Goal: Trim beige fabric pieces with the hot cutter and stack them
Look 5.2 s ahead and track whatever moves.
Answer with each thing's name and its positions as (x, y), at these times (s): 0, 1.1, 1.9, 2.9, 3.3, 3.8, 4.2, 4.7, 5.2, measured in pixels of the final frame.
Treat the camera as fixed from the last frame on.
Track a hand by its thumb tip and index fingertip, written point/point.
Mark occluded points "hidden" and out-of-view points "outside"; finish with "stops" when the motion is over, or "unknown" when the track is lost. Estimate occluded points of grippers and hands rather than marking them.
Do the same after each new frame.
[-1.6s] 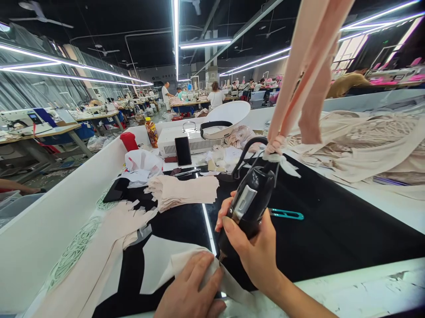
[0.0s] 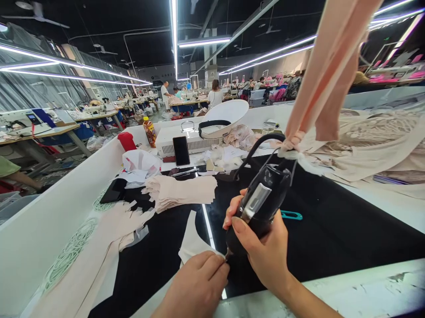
black hot cutter: (260, 206) (263, 205) (242, 196) (247, 205) (248, 207) (239, 201) (237, 196) (243, 203) (245, 206)
beige fabric piece: (194, 249) (199, 250) (204, 250) (207, 264) (209, 264) (210, 265) (210, 266) (216, 271) (213, 276)
left hand: (226, 271)/(231, 269) (220, 274)/(221, 261) (219, 283)/(220, 262) (220, 289)/(215, 267) (218, 286)/(215, 263) (214, 290)/(217, 266) (215, 288)/(217, 265) (217, 289)/(218, 272) (197, 249)/(212, 252)
right hand: (227, 213)/(241, 202) (232, 217)/(243, 199) (216, 204)/(228, 192) (221, 215)/(228, 207) (214, 216)/(228, 205) (211, 210)/(223, 199) (210, 204)/(222, 193) (213, 211)/(225, 199) (212, 214)/(226, 201)

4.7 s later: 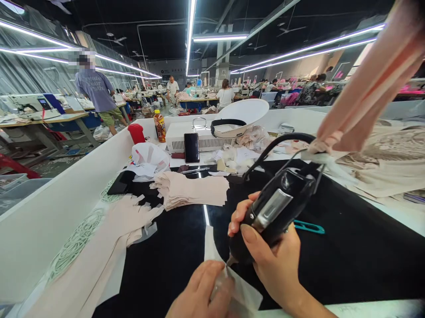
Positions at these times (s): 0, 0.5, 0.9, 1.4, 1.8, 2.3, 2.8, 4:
black hot cutter: (274, 212) (277, 215) (276, 215) (277, 214) (277, 214) (278, 214) (264, 208) (249, 193)
beige fabric piece: (226, 278) (224, 283) (224, 283) (225, 285) (226, 287) (228, 288) (228, 287) (227, 282)
left hand: (227, 298)/(229, 280) (207, 252)/(222, 257) (211, 256)/(220, 259) (211, 272)/(222, 263) (213, 284)/(220, 266) (219, 298)/(221, 271) (221, 296)/(221, 272) (218, 293)/(223, 269)
right hand: (236, 217)/(249, 205) (235, 220)/(251, 207) (235, 221)/(251, 209) (235, 223)/(251, 210) (236, 221)/(251, 210) (237, 221)/(251, 212) (230, 213)/(244, 202) (220, 201)/(234, 192)

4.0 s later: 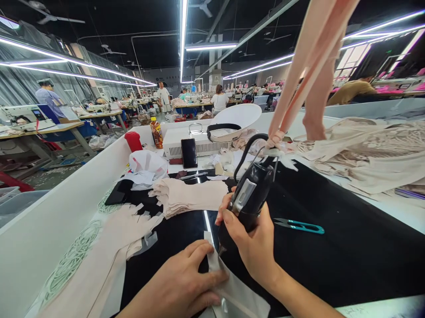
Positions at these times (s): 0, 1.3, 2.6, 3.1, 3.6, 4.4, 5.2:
black hot cutter: (248, 198) (246, 190) (249, 185) (308, 169) stops
beige fabric piece: (232, 292) (231, 291) (229, 289) (225, 284) outside (191, 265) (196, 194)
left hand: (224, 303)/(227, 277) (220, 300)/(226, 274) (204, 260)/(218, 247) (204, 245)/(209, 256) (223, 272)/(232, 281) (185, 224)/(193, 234) (178, 181)/(175, 181)
right hand: (220, 206)/(234, 197) (220, 198)/(234, 192) (226, 199)/(237, 193) (294, 220)/(305, 216) unknown

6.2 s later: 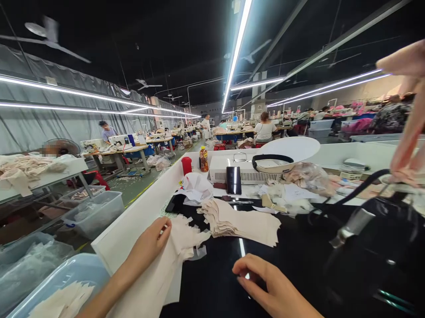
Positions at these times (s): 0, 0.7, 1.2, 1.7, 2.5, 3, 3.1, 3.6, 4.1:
black hot cutter: (369, 243) (369, 243) (369, 243) (369, 243) (369, 243) (401, 237) (391, 235) (328, 226) (320, 225)
beige fabric piece: (156, 269) (247, 299) (249, 309) (260, 309) outside outside outside outside outside
left hand: (169, 227)/(169, 233) (243, 267)/(234, 271) (251, 272)/(241, 285) (255, 264)/(249, 276) outside outside/(306, 314) outside/(303, 311) outside/(293, 310) outside/(295, 310)
right hand: (239, 278)/(234, 280) outside/(241, 308) unknown

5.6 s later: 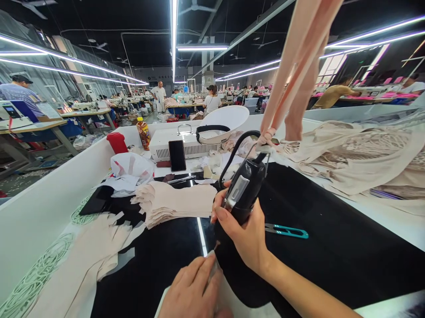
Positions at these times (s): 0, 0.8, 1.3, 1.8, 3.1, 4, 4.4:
black hot cutter: (241, 194) (243, 195) (241, 195) (239, 198) (307, 225) (288, 220) (290, 219)
beige fabric piece: (220, 296) (221, 297) (221, 297) (220, 298) (181, 281) stops
left hand: (226, 301)/(219, 267) (230, 302)/(220, 267) (230, 302)/(220, 268) (232, 297)/(220, 269) (240, 298)/(241, 302) (234, 279)/(241, 294) (231, 278)/(238, 294)
right hand: (214, 205)/(228, 195) (213, 205)/(227, 194) (212, 205)/(224, 194) (208, 209)/(222, 198) (273, 236)/(271, 217) (250, 236)/(269, 227) (250, 237)/(273, 229)

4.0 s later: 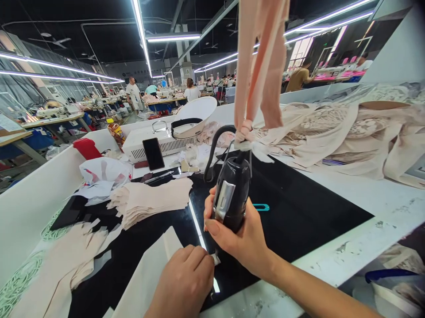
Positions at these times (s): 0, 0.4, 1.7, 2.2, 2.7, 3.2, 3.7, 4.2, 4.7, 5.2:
black hot cutter: (231, 199) (231, 198) (234, 198) (240, 203) (242, 204) (243, 206) (245, 202) (223, 202) (223, 202) (230, 204)
left hand: (206, 259)/(214, 270) (203, 258)/(211, 270) (208, 259)/(216, 268) (208, 261)/(216, 266) (204, 265)/(209, 268) (198, 269)/(203, 271) stops
right hand: (200, 219)/(219, 207) (199, 219)/(221, 208) (204, 214)/(221, 207) (207, 219)/(221, 209) (206, 220)/(222, 209) (212, 220)/(223, 206) (216, 216)/(222, 195) (196, 217)/(208, 199) (195, 214)/(207, 198) (204, 214)/(213, 200)

